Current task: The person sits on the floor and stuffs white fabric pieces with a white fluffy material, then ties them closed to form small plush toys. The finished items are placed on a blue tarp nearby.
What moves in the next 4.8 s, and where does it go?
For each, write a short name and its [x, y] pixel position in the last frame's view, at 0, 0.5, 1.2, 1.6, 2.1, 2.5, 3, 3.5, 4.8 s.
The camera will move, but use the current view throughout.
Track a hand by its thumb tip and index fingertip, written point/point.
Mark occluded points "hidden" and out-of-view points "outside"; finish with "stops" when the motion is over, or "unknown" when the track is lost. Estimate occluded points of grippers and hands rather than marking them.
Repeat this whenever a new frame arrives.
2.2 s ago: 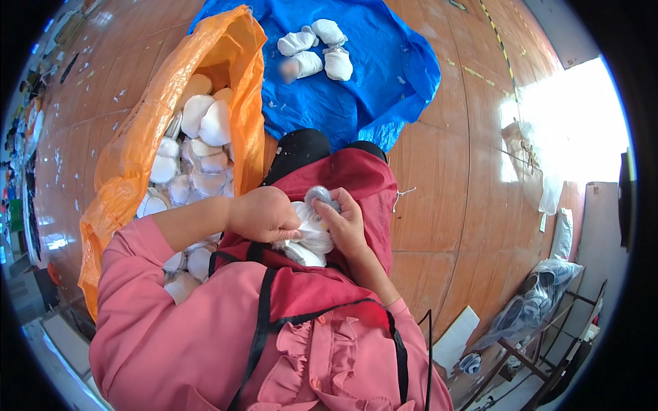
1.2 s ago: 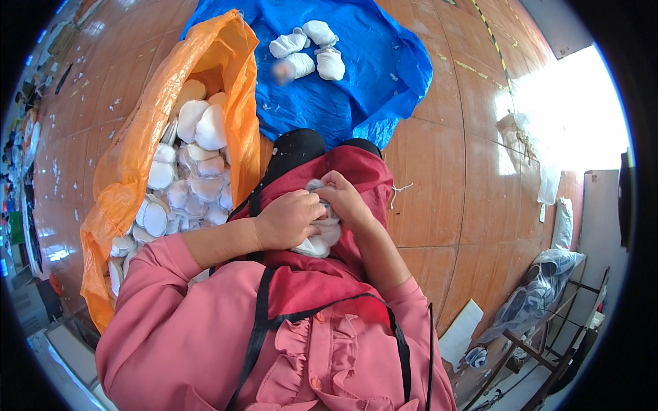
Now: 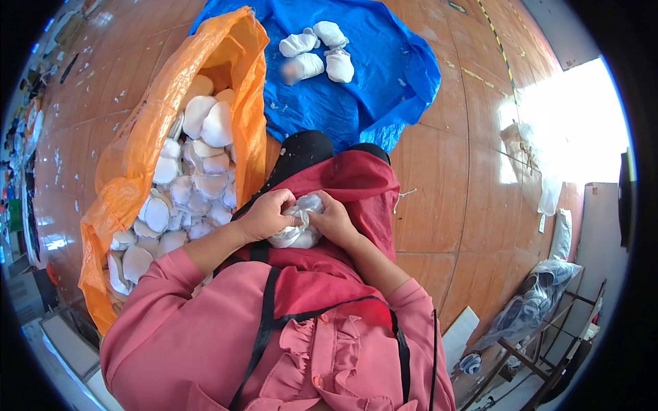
white and gray plush toy fabric shell: [300, 223] [303, 222] [307, 217] [307, 217] [317, 214] [320, 220] [315, 200] [317, 219] [311, 229]
left hand: [300, 225]/[292, 209] [298, 222]/[288, 209] [301, 219]/[303, 200] [297, 209]/[300, 205] [321, 220]/[311, 207] [319, 225]/[316, 211] [322, 231]/[319, 218] [310, 226]/[310, 218] [302, 216]/[297, 212]
right hand: [304, 216]/[306, 199] [302, 206]/[301, 203] [307, 192]/[310, 193] [310, 191]/[306, 194] [315, 189]/[309, 195] [314, 197]/[308, 196] [313, 192]/[306, 195] [316, 191]/[308, 193] [306, 197]/[314, 204]

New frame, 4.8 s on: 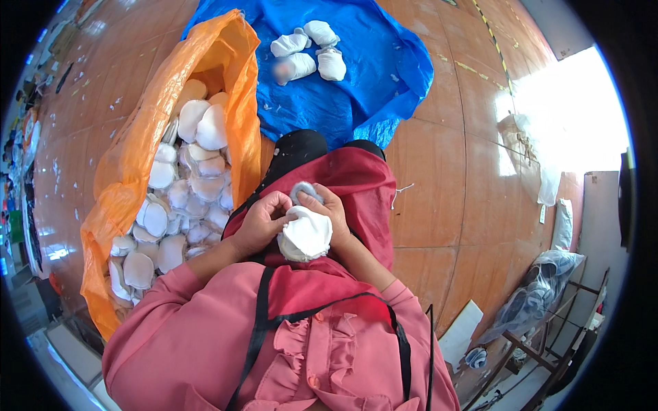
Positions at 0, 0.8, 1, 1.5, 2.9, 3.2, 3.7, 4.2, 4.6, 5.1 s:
white and gray plush toy fabric shell: [305, 227] [309, 231] [311, 222] [306, 219] [303, 227] [294, 226] [291, 227] [299, 229] [304, 229] [316, 234]
left hand: [296, 214]/[291, 210] [308, 221]/[297, 214] [312, 206]/[305, 203] [307, 221]/[305, 203] [293, 232]/[293, 219] [287, 230]/[287, 216] [281, 226]/[279, 215] [287, 232]/[282, 222] [295, 231]/[291, 218] [305, 229]/[307, 217]
right hand: [300, 195]/[308, 202] [307, 194]/[315, 203] [312, 187]/[317, 195] [314, 186]/[318, 193] [300, 189]/[293, 197] [300, 202]/[298, 194] [288, 207]/[287, 194] [292, 202]/[290, 199] [297, 199]/[297, 197] [309, 196]/[303, 196]

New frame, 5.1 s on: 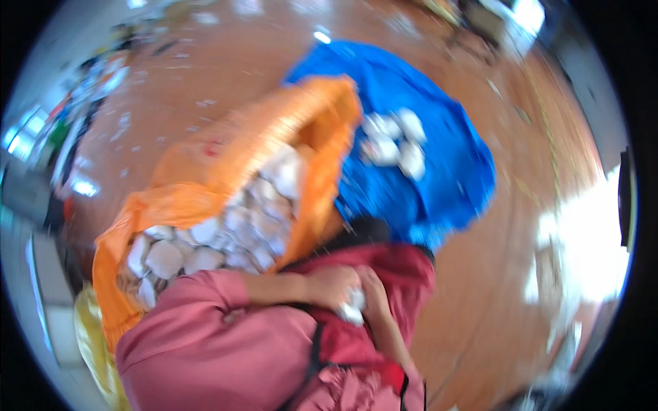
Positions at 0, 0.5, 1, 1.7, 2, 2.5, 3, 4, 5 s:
white and gray plush toy fabric shell: [353, 306] [366, 301] [352, 295] [346, 289] [348, 289] [346, 292] [347, 289] [343, 298] [342, 294]
left hand: [346, 299]/[351, 290] [357, 294]/[366, 285] [345, 290]/[354, 284] [354, 292]/[352, 282] [353, 291]/[351, 279] [344, 290]/[344, 277] [350, 284]/[348, 275] [345, 295]/[349, 288] [340, 286]/[342, 278]
right hand: [359, 273]/[354, 271] [377, 276]/[371, 270] [356, 300]/[362, 281] [355, 288]/[361, 281] [353, 288]/[358, 278] [353, 295]/[353, 279] [351, 287]/[358, 277] [351, 296]/[360, 282] [348, 287]/[354, 280]

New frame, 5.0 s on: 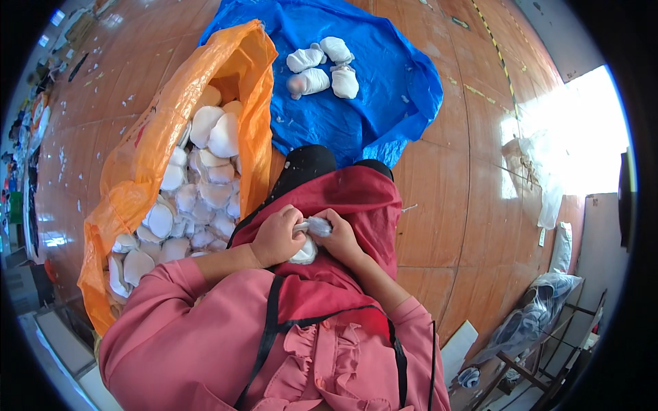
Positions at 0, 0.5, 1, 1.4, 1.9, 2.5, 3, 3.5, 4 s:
white and gray plush toy fabric shell: [306, 238] [304, 242] [309, 239] [314, 221] [323, 230] [321, 237] [335, 239] [341, 242] [321, 194]
left hand: [300, 231]/[299, 222] [305, 237]/[301, 228] [307, 235]/[304, 225] [309, 210]/[308, 203] [314, 248]/[313, 229] [308, 232]/[317, 223] [327, 244]/[328, 229] [330, 237]/[345, 208] [300, 206]/[298, 179]
right hand: [310, 230]/[314, 220] [314, 236]/[312, 217] [317, 224]/[316, 219] [324, 209]/[324, 208] [334, 210]/[329, 207] [344, 216]/[334, 210] [349, 211]/[341, 206] [331, 211]/[324, 206] [346, 212]/[346, 205]

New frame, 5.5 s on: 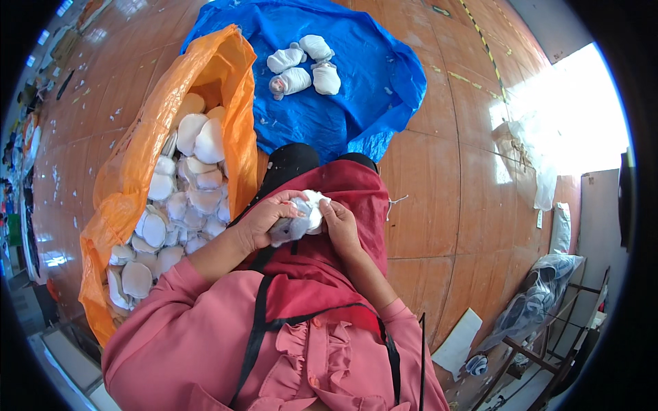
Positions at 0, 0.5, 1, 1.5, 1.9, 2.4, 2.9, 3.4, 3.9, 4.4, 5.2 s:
white and gray plush toy fabric shell: [302, 215] [297, 219] [287, 231] [285, 225] [276, 209] [276, 200] [271, 198] [273, 201] [278, 215] [286, 219] [279, 202]
left hand: [295, 207]/[305, 194] [287, 196]/[300, 201] [277, 207]/[288, 213] [289, 212]/[283, 199] [279, 181]/[270, 176] [273, 166]/[270, 166] [261, 164]/[263, 165] [260, 168]/[258, 171] [274, 214]/[278, 188] [290, 209]/[277, 198] [284, 180]/[277, 182]
right hand: [322, 203]/[316, 212] [307, 230]/[307, 209] [293, 246]/[302, 227] [280, 233]/[278, 214] [283, 210]/[289, 205] [290, 200]/[292, 196] [285, 186]/[288, 192] [280, 218]/[288, 203] [291, 221]/[294, 212] [293, 231]/[296, 214] [294, 217]/[302, 205]

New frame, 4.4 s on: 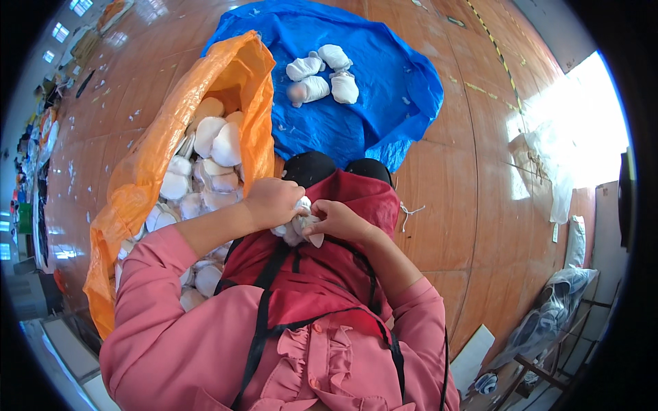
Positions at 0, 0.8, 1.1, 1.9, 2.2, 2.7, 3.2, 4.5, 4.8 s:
white and gray plush toy fabric shell: [299, 222] [293, 206] [290, 202] [296, 208] [285, 230] [305, 238] [297, 221] [298, 221] [299, 209]
left hand: [304, 211]/[291, 201] [299, 184]/[292, 186] [290, 175]/[291, 180] [288, 205]/[287, 194] [309, 212]/[295, 221] [295, 232]/[303, 220] [302, 217]/[295, 202] [303, 203]/[296, 194] [303, 188]/[295, 183]
right hand: [306, 234]/[310, 218] [308, 221]/[317, 209] [304, 212]/[314, 201] [315, 211]/[320, 201] [306, 237]/[307, 227] [321, 250]/[314, 223] [306, 239]/[310, 207] [300, 236]/[309, 216] [302, 225]/[310, 215]

